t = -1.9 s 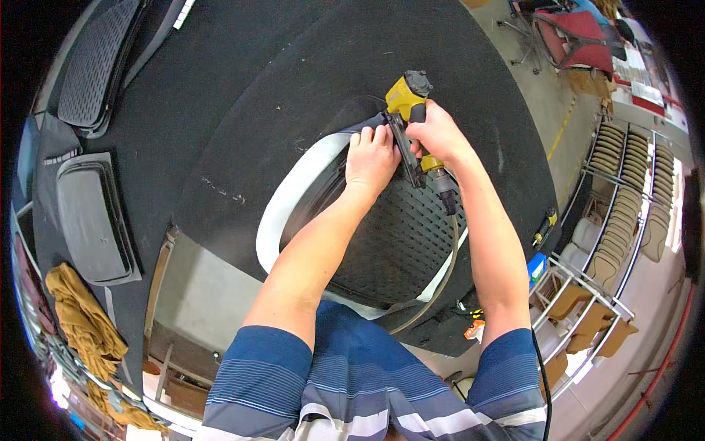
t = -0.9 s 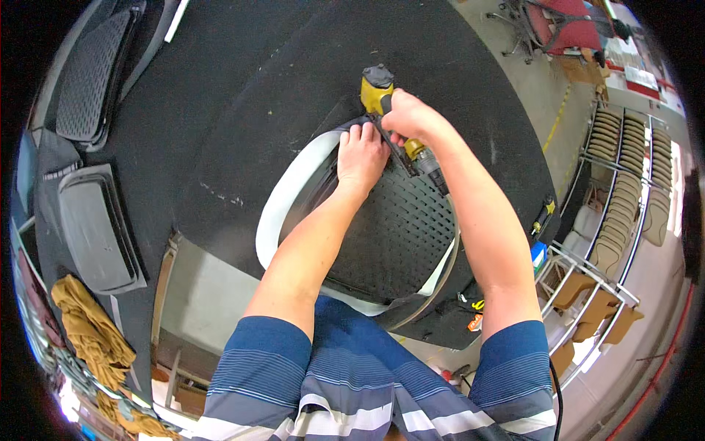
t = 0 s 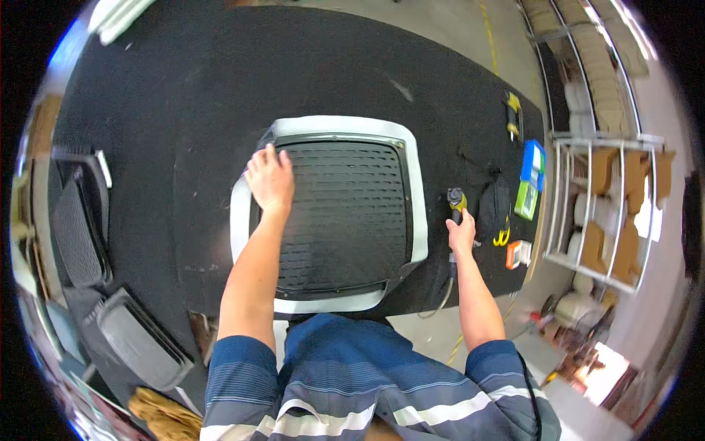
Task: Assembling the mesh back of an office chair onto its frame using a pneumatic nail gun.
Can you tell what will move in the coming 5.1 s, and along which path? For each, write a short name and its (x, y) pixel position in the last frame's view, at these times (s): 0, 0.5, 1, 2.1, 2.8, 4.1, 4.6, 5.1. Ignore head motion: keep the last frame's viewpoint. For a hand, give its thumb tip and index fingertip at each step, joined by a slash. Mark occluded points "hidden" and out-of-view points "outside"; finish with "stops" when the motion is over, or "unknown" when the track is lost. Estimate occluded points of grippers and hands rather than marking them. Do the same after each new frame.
black slotted chair panel with fabric cover: (331, 213) (345, 210) (349, 205) (346, 207) (348, 208) (333, 208) stops
yellow pneumatic nail gun with air hose: (456, 215) (450, 227) (450, 227) (450, 227) (450, 227) (447, 192) (422, 158) (420, 155)
left hand: (282, 154)/(268, 147) (307, 135)/(305, 121) (400, 131)/(398, 127) (394, 136)/(394, 132) (388, 146)/(389, 145) (386, 159)/(391, 152) stops
right hand: (448, 221)/(463, 207) (355, 192)/(370, 170) (351, 197)/(365, 174) (351, 195)/(364, 173) (351, 194)/(364, 173) (439, 196)/(445, 192) (418, 156)/(419, 156) (416, 153)/(417, 154)

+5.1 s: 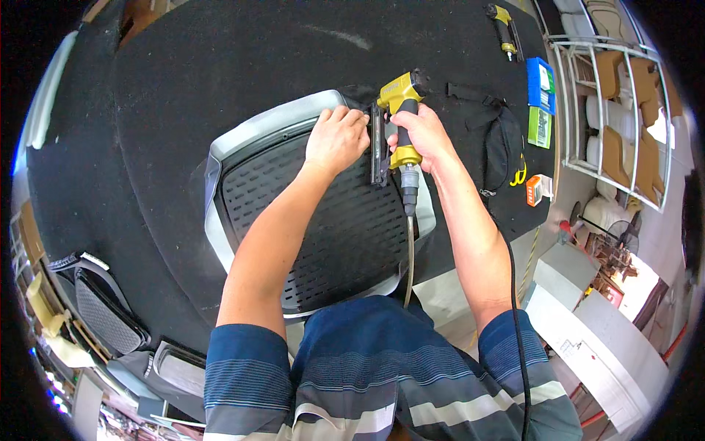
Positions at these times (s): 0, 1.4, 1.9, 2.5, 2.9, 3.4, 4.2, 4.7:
black slotted chair panel with fabric cover: (316, 207) (319, 207) (312, 208) (307, 199) (315, 201) (310, 206) (303, 165) (305, 164)
yellow pneumatic nail gun with air hose: (400, 121) (455, 186) (456, 198) stops
left hand: (364, 130)/(364, 119) (360, 128)/(362, 115) (314, 228)/(317, 215) (263, 287)/(255, 286) (264, 284)/(264, 286) (287, 301)/(280, 303) (358, 258)/(354, 255) (369, 240)/(377, 215)
right hand: (395, 116)/(397, 115) (451, 205)/(462, 179) (426, 223)/(430, 207) (415, 227)/(410, 226) (404, 229)/(403, 232) (404, 213)/(405, 210) (383, 240)/(378, 242) (375, 237)/(373, 250)

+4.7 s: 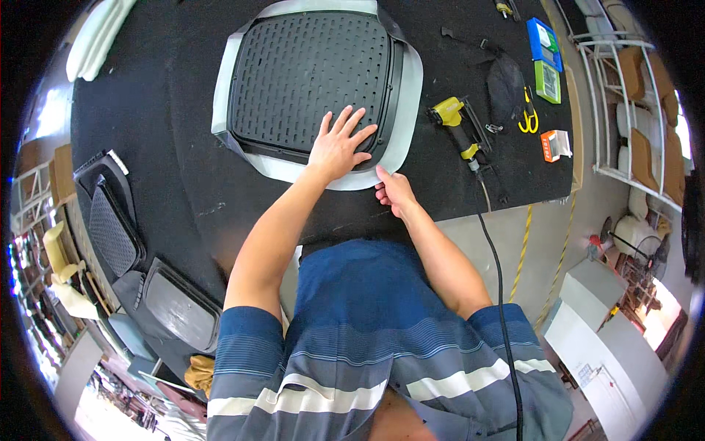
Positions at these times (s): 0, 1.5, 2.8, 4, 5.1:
yellow pneumatic nail gun with air hose: (459, 128) (459, 128) (417, 181) (394, 183) (461, 149)
left hand: (368, 156)/(375, 127) (373, 163)/(381, 129) (379, 158)/(386, 124) (378, 157)/(385, 123) (365, 153)/(370, 150)
right hand: (379, 167)/(377, 183) (374, 155)/(376, 161) (415, 194)/(419, 180) (396, 195)/(399, 174) (454, 165)/(467, 142)

